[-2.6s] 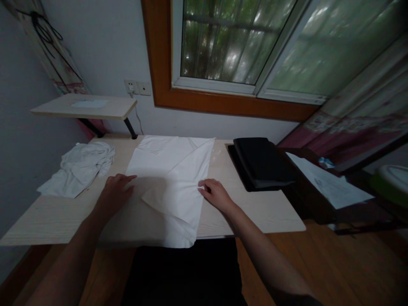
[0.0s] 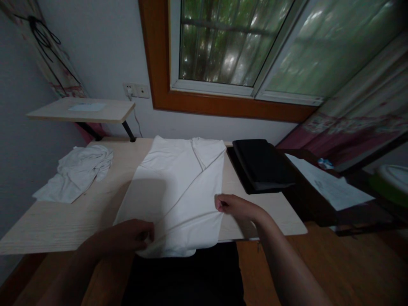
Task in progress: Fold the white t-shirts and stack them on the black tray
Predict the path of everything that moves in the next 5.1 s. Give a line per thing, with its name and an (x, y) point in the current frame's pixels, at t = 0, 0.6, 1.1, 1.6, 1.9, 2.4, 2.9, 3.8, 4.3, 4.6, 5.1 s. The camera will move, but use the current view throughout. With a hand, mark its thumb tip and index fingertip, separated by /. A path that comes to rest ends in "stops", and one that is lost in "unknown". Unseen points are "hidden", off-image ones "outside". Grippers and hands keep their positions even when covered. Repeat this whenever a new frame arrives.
white t-shirt: (178, 194) (178, 191) (176, 191) (176, 188) (169, 194) (163, 194) (167, 194) (183, 198) (183, 202) (183, 203) (177, 202)
left hand: (143, 246)/(150, 245) (179, 200)/(183, 188) (194, 187)/(193, 183) (188, 179)/(183, 180) (159, 188)/(153, 191) (131, 184)/(129, 185) (138, 186)/(138, 176) (158, 163)/(159, 163) (164, 155)/(162, 148) (163, 150)/(161, 143) (163, 143)/(164, 139)
right hand: (223, 210)/(220, 211) (219, 156)/(221, 152) unknown

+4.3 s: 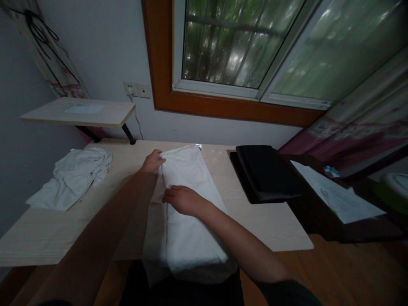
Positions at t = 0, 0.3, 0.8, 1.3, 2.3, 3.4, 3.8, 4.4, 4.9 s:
white t-shirt: (184, 212) (183, 214) (177, 212) (175, 211) (179, 204) (181, 201) stops
left hand: (164, 161)/(162, 153) (164, 156)/(162, 147) (164, 148)/(164, 143) (160, 147)/(160, 142) (159, 166)/(155, 156) (162, 152)/(159, 152) (162, 166)/(159, 159) (161, 175)/(158, 166) (163, 162)/(161, 155)
right hand: (169, 202)/(164, 203) (170, 200)/(166, 201) (154, 195)/(152, 195) (155, 191)/(147, 192) (196, 182)/(192, 173) (202, 161)/(199, 156) (203, 166)/(200, 160) (206, 175)/(201, 172) (205, 162)/(202, 159)

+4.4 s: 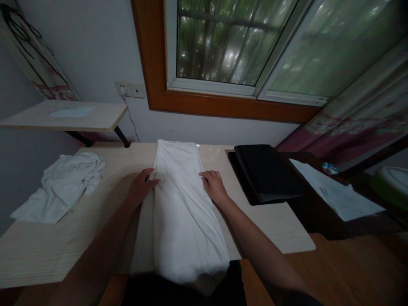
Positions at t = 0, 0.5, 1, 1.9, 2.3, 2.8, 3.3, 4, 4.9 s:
left hand: (157, 180)/(153, 170) (159, 166)/(157, 159) (158, 168)/(160, 162) (157, 178)/(164, 171) (157, 170)/(163, 164) (156, 167)/(163, 161) (153, 168)/(161, 159) (157, 173)/(159, 165) (150, 198)/(149, 179)
right hand: (204, 178)/(200, 175) (203, 164)/(200, 161) (203, 164)/(200, 162) (206, 174)/(202, 173) (204, 167)/(201, 165) (183, 199)/(179, 199) (178, 222)/(177, 221) (163, 276)/(162, 270) (171, 227)/(171, 228)

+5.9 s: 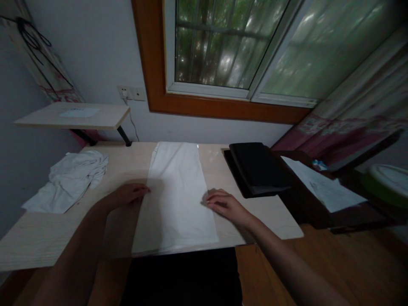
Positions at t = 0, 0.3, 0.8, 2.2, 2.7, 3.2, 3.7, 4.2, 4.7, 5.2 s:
left hand: (148, 191)/(149, 192) (151, 181)/(148, 170) (151, 197)/(150, 192) (163, 163)/(161, 153) (161, 163)/(161, 155) (161, 162)/(161, 156) (155, 162)/(157, 155) (152, 161)/(157, 158) (165, 170)/(167, 163) (157, 172)/(161, 165)
right hand: (209, 208)/(208, 208) (205, 183)/(204, 178) (209, 197)/(209, 196) (151, 201)/(149, 200) (148, 201)/(146, 200) (151, 197)/(149, 195) (146, 199)/(142, 195) (149, 214)/(136, 214) (189, 178)/(187, 172) (203, 180)/(202, 177)

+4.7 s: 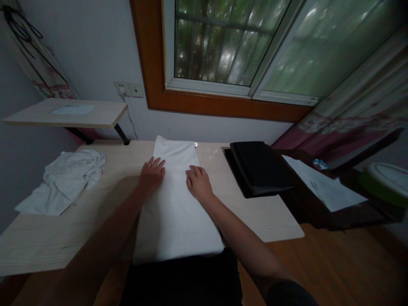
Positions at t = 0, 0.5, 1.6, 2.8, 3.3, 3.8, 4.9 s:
white t-shirt: (177, 196) (177, 197) (177, 198) (178, 204) (179, 202) stops
left hand: (164, 169)/(166, 162) (156, 172)/(160, 165) (151, 184)/(161, 176) (169, 165)/(170, 156) (174, 164)/(176, 157) (172, 161)/(171, 152) (161, 162)/(159, 152)
right hand: (189, 178)/(187, 172) (204, 180)/(202, 177) (204, 190)/(200, 184) (190, 170)/(191, 161) (185, 165)/(185, 155) (187, 157)/(190, 150) (203, 180)/(201, 171)

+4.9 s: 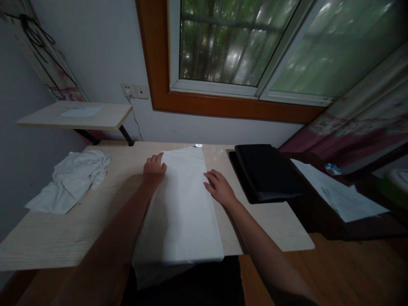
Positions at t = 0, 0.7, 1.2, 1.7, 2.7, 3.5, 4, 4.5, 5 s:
white t-shirt: (180, 204) (181, 204) (181, 200) (181, 202) (181, 202) (181, 203) (181, 204) (182, 205) (181, 195)
left hand: (164, 164)/(162, 154) (153, 203)/(155, 191) (155, 189)/(153, 177) (160, 165)/(156, 158) (166, 166)/(168, 158) (143, 204)/(155, 196) (146, 204)/(158, 199) (153, 214)/(166, 212) (151, 208)/(152, 213)
right hand: (206, 183)/(204, 175) (211, 206)/(205, 200) (210, 190)/(205, 190) (206, 166)/(203, 165) (195, 164)/(197, 156) (215, 201)/(207, 190) (211, 214)/(206, 209) (209, 218)/(204, 210) (215, 208)/(212, 210)

